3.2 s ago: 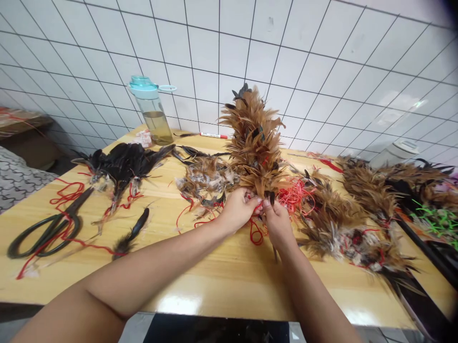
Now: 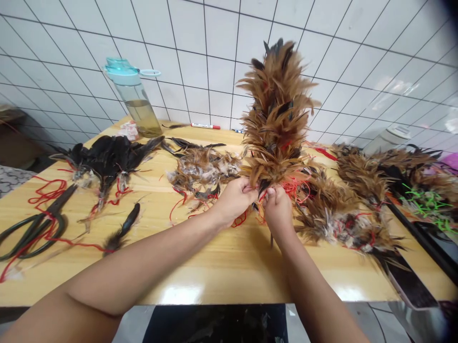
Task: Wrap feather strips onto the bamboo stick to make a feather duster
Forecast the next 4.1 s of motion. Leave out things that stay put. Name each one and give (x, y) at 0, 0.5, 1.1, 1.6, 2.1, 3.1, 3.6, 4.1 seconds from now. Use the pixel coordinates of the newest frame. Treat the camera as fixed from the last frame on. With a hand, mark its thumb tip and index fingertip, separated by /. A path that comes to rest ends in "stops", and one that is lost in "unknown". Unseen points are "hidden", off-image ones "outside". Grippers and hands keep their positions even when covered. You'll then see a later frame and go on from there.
brown feather duster on bamboo stick: (276, 124) (236, 113) (228, 125) (218, 134) (219, 136) (241, 114) (242, 98) (261, 86)
red binding string: (240, 218) (207, 214) (206, 217) (206, 211) (203, 213) (241, 212) stops
left hand: (271, 191)/(268, 190) (268, 189)/(263, 178) (271, 190)/(265, 182) (261, 179)/(260, 188) (254, 177)/(254, 183) (256, 183)/(251, 193) (260, 192)/(257, 192) (258, 186)/(255, 183)
right hand: (269, 188)/(267, 196) (263, 192)/(263, 193) (263, 185)/(263, 189) (257, 186)/(257, 187) (252, 188)/(252, 187) (259, 193)/(255, 203) (263, 196)/(257, 205) (275, 190)/(271, 200)

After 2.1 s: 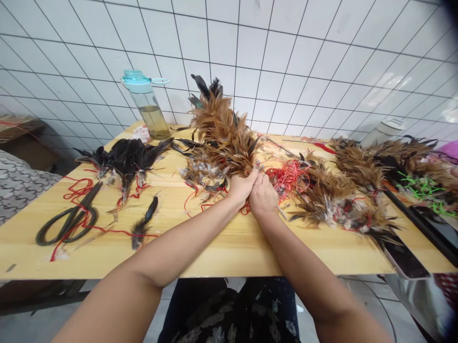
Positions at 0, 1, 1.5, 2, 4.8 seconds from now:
brown feather duster on bamboo stick: (225, 133) (245, 112) (246, 99) (261, 88) (241, 114)
red binding string: (215, 201) (248, 198) (250, 198) (250, 196) (251, 194)
left hand: (258, 169)/(258, 174) (260, 173)/(256, 183) (264, 179)/(261, 180) (262, 175)/(259, 174) (263, 157)/(274, 153)
right hand: (256, 179)/(256, 179) (263, 180)/(261, 190) (267, 180)/(262, 191) (277, 174)/(274, 186) (268, 177)/(272, 187)

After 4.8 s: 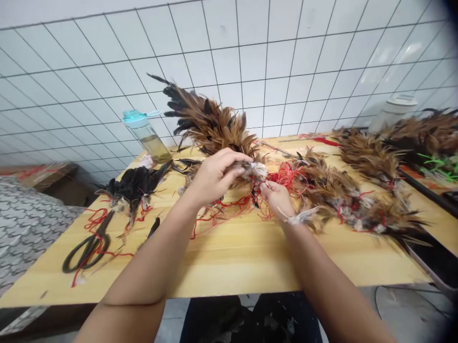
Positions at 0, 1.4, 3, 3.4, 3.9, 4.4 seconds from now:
brown feather duster on bamboo stick: (218, 129) (222, 123) (219, 113) (228, 118) (240, 109) (255, 101)
brown feather tuft with white base: (250, 170) (256, 180) hidden hidden hidden hidden
left hand: (239, 168)/(249, 162) (245, 178)/(254, 178) (254, 178)/(254, 181) (247, 176)/(258, 165) (244, 182)/(253, 176) (253, 175)/(259, 183)
right hand: (257, 184)/(263, 194) (256, 187)/(255, 191) (258, 184)/(265, 192) (259, 180)/(262, 192) (261, 179)/(264, 190) (267, 177)/(270, 189)

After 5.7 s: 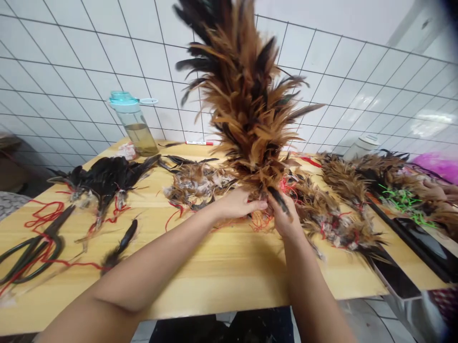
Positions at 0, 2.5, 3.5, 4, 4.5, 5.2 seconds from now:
brown feather duster on bamboo stick: (247, 105) (235, 147) (252, 132) (246, 126) (259, 112) (269, 118)
red binding string: (256, 219) (229, 221) (233, 216) (247, 217) (240, 212) (250, 207)
left hand: (267, 204)/(267, 199) (262, 194)/(254, 208) (252, 176)/(243, 183) (265, 189)/(262, 194) (261, 185)/(261, 188) (259, 187)/(253, 188)
right hand: (267, 192)/(269, 202) (248, 202)/(250, 208) (259, 193)/(261, 200) (263, 197)/(258, 197) (259, 192)/(259, 200) (267, 190)/(266, 198)

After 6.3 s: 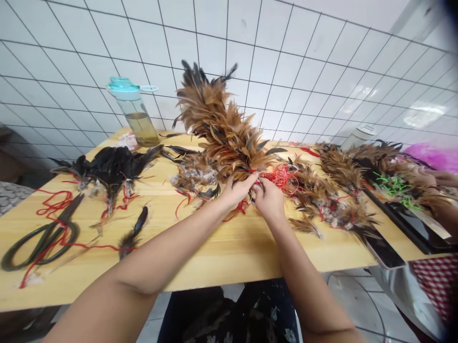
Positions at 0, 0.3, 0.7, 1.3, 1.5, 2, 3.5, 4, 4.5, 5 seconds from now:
brown feather duster on bamboo stick: (225, 129) (235, 121) (239, 115) (252, 119) (230, 131) (229, 128) (234, 119) (235, 115) (250, 111) (254, 105)
left hand: (259, 172)/(260, 174) (267, 179)/(263, 187) (268, 182)/(259, 200) (272, 177)/(271, 179) (275, 177)/(275, 173) unknown
right hand: (256, 186)/(252, 185) (266, 186)/(257, 190) (266, 184)/(260, 193) (270, 181)/(268, 191) (271, 183)/(267, 187) (259, 187)/(253, 189) (259, 182)/(256, 192) (260, 184)/(256, 192) (265, 182)/(266, 190) (272, 178)/(268, 189)

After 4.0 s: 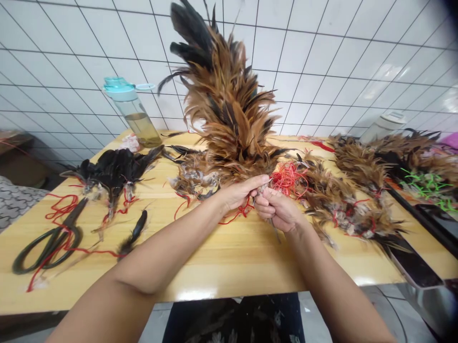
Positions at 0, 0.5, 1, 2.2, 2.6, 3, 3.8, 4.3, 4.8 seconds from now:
brown feather duster on bamboo stick: (230, 110) (247, 104) (252, 97) (283, 121) (243, 123) (256, 121) (250, 130) (247, 135) (239, 137)
small brown feather strip with white tip: (323, 235) (323, 235) (323, 235) (323, 235) (323, 235) (323, 235) (352, 231) (267, 192) (257, 189)
left hand: (269, 178)/(261, 191) (260, 171)/(254, 176) (257, 170)/(249, 174) (243, 168)/(243, 165) (265, 174)/(256, 184) (267, 184)/(259, 190) (353, 225)/(357, 228) (261, 189)/(267, 191) (252, 183)/(255, 184)
right hand: (261, 189)/(258, 197) (267, 186)/(268, 195) (274, 182)/(271, 193) (284, 175)/(283, 180) (261, 183)/(264, 193) (262, 182)/(263, 192) unknown

